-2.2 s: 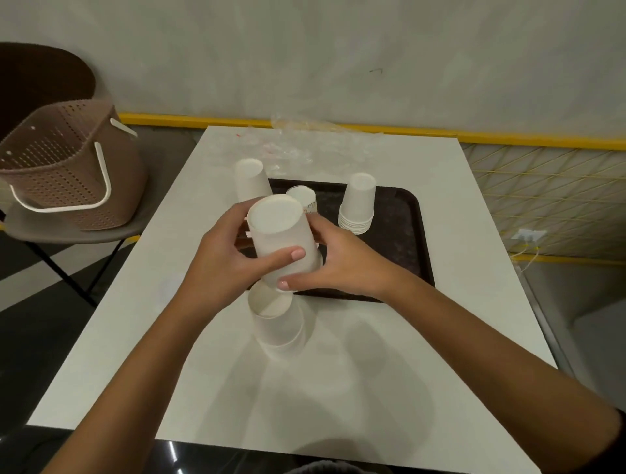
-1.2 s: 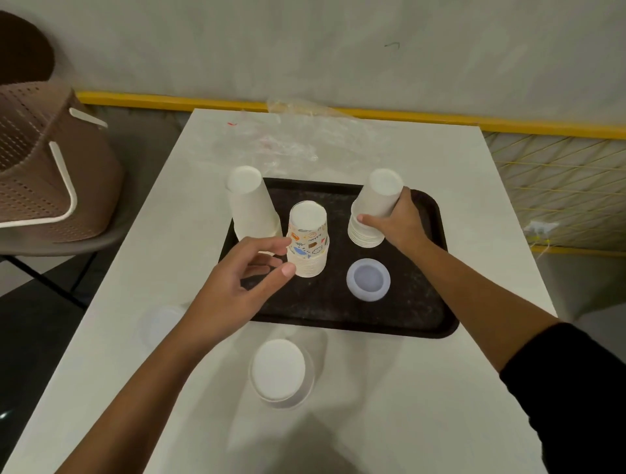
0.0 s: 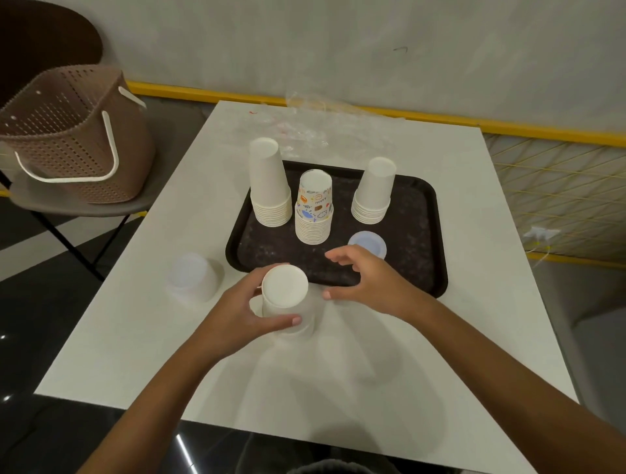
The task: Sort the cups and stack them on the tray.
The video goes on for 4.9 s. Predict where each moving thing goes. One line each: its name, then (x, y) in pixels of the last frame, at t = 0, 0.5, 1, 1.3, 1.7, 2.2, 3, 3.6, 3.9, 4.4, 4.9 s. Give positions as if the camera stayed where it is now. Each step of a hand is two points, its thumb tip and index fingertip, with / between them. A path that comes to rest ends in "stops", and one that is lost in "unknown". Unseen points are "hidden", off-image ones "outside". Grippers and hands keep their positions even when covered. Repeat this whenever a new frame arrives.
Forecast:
white paper cup: (287, 295) (297, 256) (337, 182) (385, 148) (382, 172) (376, 180) (388, 160) (388, 160) hidden hidden hidden
white paper cup: hidden (290, 306) (290, 306) (290, 306) (290, 306) (290, 306) (294, 274) (352, 180) (399, 147) (378, 181) (379, 180)
left hand: (307, 322)/(293, 263) (318, 271)/(306, 219) (356, 190)/(346, 145) (364, 157)/(353, 122) (332, 190)/(332, 172) (302, 238)/(304, 214) (315, 297)/(302, 237) (337, 203)/(325, 146) (332, 205)/(328, 169) (321, 220)/(317, 204) (310, 250)/(314, 231)
right hand: (318, 292)/(321, 252) (292, 297)/(296, 235) (319, 221)/(338, 166) (366, 170)/(398, 135) (367, 189)/(391, 164) (367, 200)/(395, 172) (332, 281)/(328, 236) (336, 206)/(356, 157) (378, 166)/(410, 133) (364, 199)/(387, 172) (390, 190)/(420, 169)

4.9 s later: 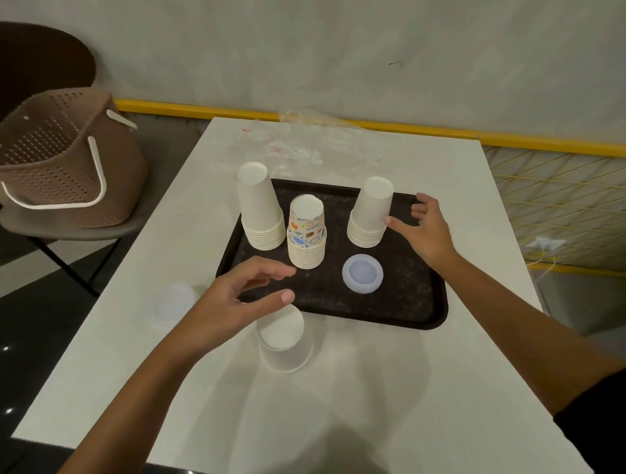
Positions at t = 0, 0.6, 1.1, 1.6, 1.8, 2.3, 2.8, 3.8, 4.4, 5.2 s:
white paper cup: (284, 335) (286, 337) (277, 294) (345, 194) (383, 168) (373, 200) (376, 202) (376, 202) hidden hidden
white paper cup: hidden hidden (286, 338) (286, 338) (286, 338) (286, 338) (283, 328) (307, 248) (388, 165) (374, 196)
left hand: (293, 296)/(300, 271) (299, 364)/(279, 304) (298, 322)/(272, 254) (329, 223)/(318, 170) (313, 238)/(300, 198) (276, 314)/(273, 262) (306, 363)/(288, 298) (328, 273)/(310, 212) (354, 193)/(338, 149) (286, 272)/(277, 249)
right hand: (385, 215)/(416, 192) (366, 271)/(381, 241) (333, 277)/(339, 238) (334, 225)/(354, 170) (365, 189)/(399, 152) (358, 221)/(388, 195) (369, 251)/(400, 217) (332, 283)/(340, 214) (369, 192)/(399, 152) (362, 225)/(394, 190)

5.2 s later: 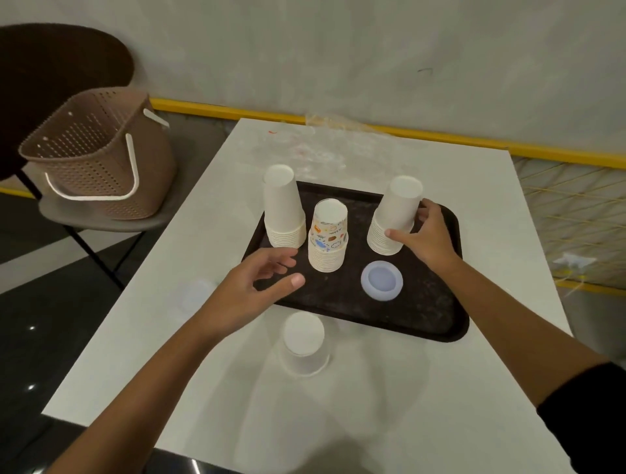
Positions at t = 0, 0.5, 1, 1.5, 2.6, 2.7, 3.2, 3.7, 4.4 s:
white paper cup: (305, 341) (303, 340) (304, 337) (330, 281) (401, 198) stops
white paper cup: hidden hidden hidden (306, 344) (306, 344) (306, 344) (306, 344) (311, 329) (348, 245)
left hand: (310, 275)/(301, 251) (315, 373)/(300, 312) (318, 359)/(299, 303) (345, 308)/(327, 242) (314, 251)/(316, 230) (310, 257)/(312, 237) (319, 374)/(306, 300) (329, 350)/(312, 293) (363, 262)/(347, 207)
right hand: (385, 231)/(418, 198) (398, 270)/(429, 231) (370, 293)/(389, 252) (318, 318)/(330, 250) (379, 215)/(413, 190) (381, 219)/(416, 190) (381, 262)/(411, 230) (369, 291)/(387, 255) (338, 276)/(354, 221)

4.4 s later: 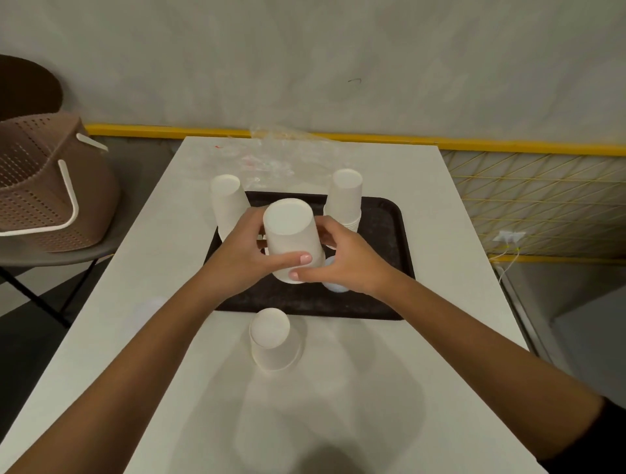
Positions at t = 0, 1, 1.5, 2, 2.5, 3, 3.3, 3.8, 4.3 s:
white paper cup: (293, 239) (343, 194) (343, 195) (343, 195) (343, 195) hidden hidden hidden hidden
white paper cup: (274, 337) (274, 337) (274, 337) (275, 334) (279, 300) (345, 164) (345, 182) (346, 189) (346, 189)
left hand: (309, 253)/(288, 205) (249, 278)/(244, 251) (288, 363)/(269, 301) (288, 350)/(273, 301) (300, 316)/(282, 258) (267, 292)/(256, 250) (262, 309)/(251, 264) (277, 357)/(263, 295) (292, 355)/(274, 307)
right hand: (289, 270)/(299, 218) (331, 212)/(358, 189) (334, 241)/(358, 211) (307, 329)/(304, 284) (273, 324)/(276, 271) (326, 182)/(357, 148) (330, 194)/(356, 168) (337, 212)/(368, 185) (353, 247)/(380, 215)

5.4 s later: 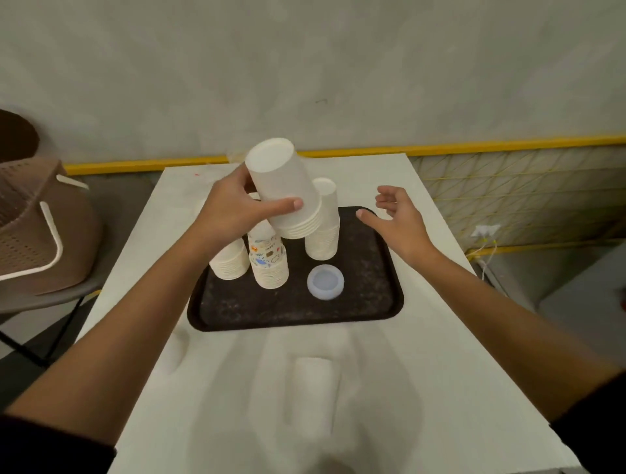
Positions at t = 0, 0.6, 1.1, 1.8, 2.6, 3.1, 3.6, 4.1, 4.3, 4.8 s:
short stack of white paper cups: (285, 188) (314, 170) (325, 194) (322, 199) (322, 199) (322, 199) (322, 199) (322, 199) hidden hidden
short stack of white paper cups: (313, 395) (313, 395) (313, 395) outside (371, 301) (343, 183) (313, 147) (300, 154) (309, 176) (312, 192)
left hand: (300, 196)/(275, 160) (329, 177)/(301, 149) (336, 207)/(307, 175) outside/(408, 395) (358, 278)/(340, 282) (334, 167)/(335, 192) (248, 180)/(244, 180) (204, 216)/(211, 211) (191, 220)/(200, 216) (171, 236)/(180, 230)
right hand: (357, 209)/(378, 185) (363, 198)/(382, 178) (372, 227)/(388, 208) (438, 289)/(440, 276) (401, 284)/(400, 260) (344, 194)/(364, 180) (322, 152)/(333, 124) (297, 150)/(305, 131) (306, 172)/(316, 154) (301, 191)/(323, 159)

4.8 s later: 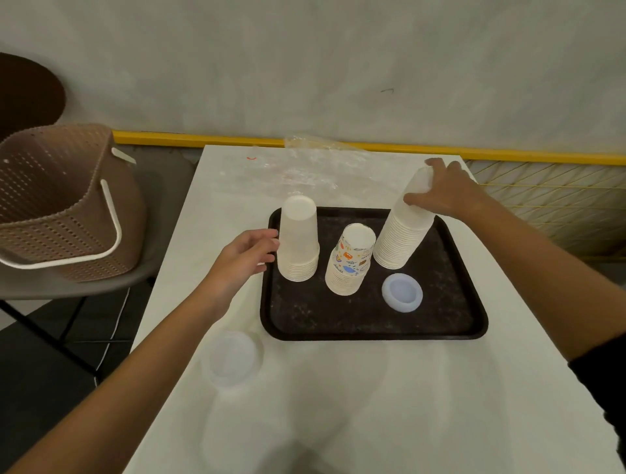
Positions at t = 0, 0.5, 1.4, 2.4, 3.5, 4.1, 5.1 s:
translucent plastic cup lids: (232, 358) (232, 358) (233, 353) (263, 320) (405, 286) (418, 287) (399, 289)
left hand: (273, 238)/(279, 231) (202, 310)/(203, 299) (215, 354)/(209, 348) (245, 320)/(241, 315) (394, 291)/(382, 283) (372, 317)/(368, 310) (216, 356)/(210, 349)
right hand: (403, 196)/(426, 161) (328, 222)/(329, 205) (243, 347)/(251, 337) (274, 311)/(279, 305) (412, 279)/(411, 273) (425, 285)/(426, 276) (248, 347)/(261, 339)

